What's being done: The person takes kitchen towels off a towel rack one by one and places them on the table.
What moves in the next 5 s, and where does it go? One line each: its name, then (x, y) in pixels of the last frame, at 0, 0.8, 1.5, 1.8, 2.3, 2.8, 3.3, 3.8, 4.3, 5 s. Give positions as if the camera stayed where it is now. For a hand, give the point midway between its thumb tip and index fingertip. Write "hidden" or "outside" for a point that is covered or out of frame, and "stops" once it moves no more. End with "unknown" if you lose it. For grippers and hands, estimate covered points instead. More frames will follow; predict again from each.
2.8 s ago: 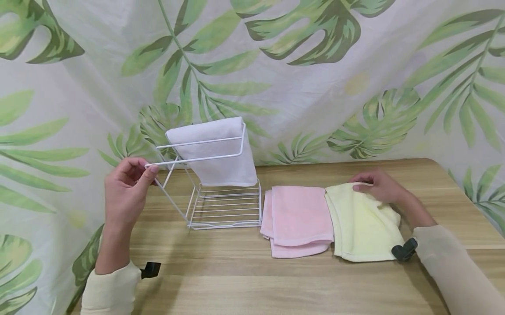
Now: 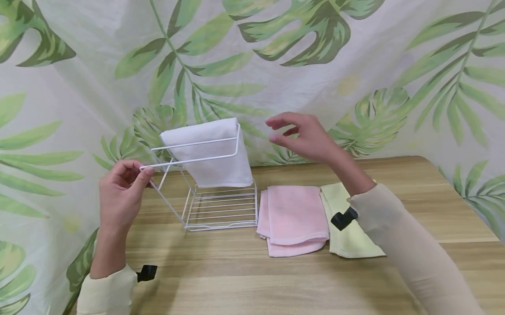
white towel: (211, 154) (211, 154) (211, 154) (211, 154) (211, 154) (211, 157) (206, 147) (201, 117) (211, 96) (244, 97)
right hand: (259, 132) (232, 120) (212, 114) (202, 118) (192, 127) (193, 134) (190, 120) (190, 89) (207, 66) (249, 63)

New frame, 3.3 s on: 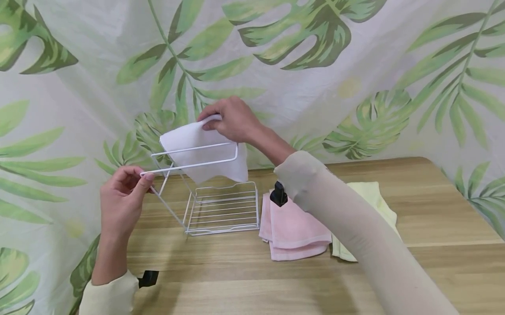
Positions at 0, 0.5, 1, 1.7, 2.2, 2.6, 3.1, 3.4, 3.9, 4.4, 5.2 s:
white towel: (208, 151) (202, 122) (212, 101) (244, 102) (263, 101) (285, 109) (319, 138) (331, 146) (355, 161) (380, 177) (419, 204)
right hand: (192, 125) (191, 94) (207, 71) (249, 67) (267, 68) (287, 75) (307, 103) (318, 114) (343, 128) (370, 142) (410, 166)

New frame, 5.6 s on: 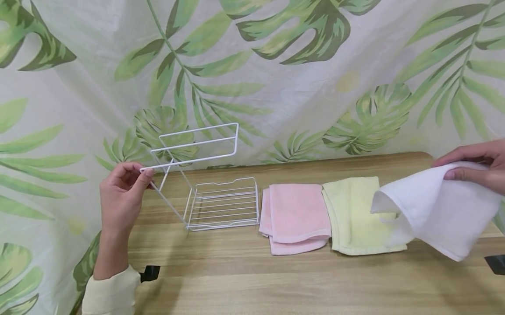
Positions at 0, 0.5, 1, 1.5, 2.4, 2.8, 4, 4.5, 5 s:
white towel: (439, 208) (456, 220) (463, 232) (464, 235) (444, 220) (437, 214) (429, 215) stops
right hand: (425, 167) (445, 178) (457, 190) (456, 197) (423, 180) (416, 174) (396, 181) stops

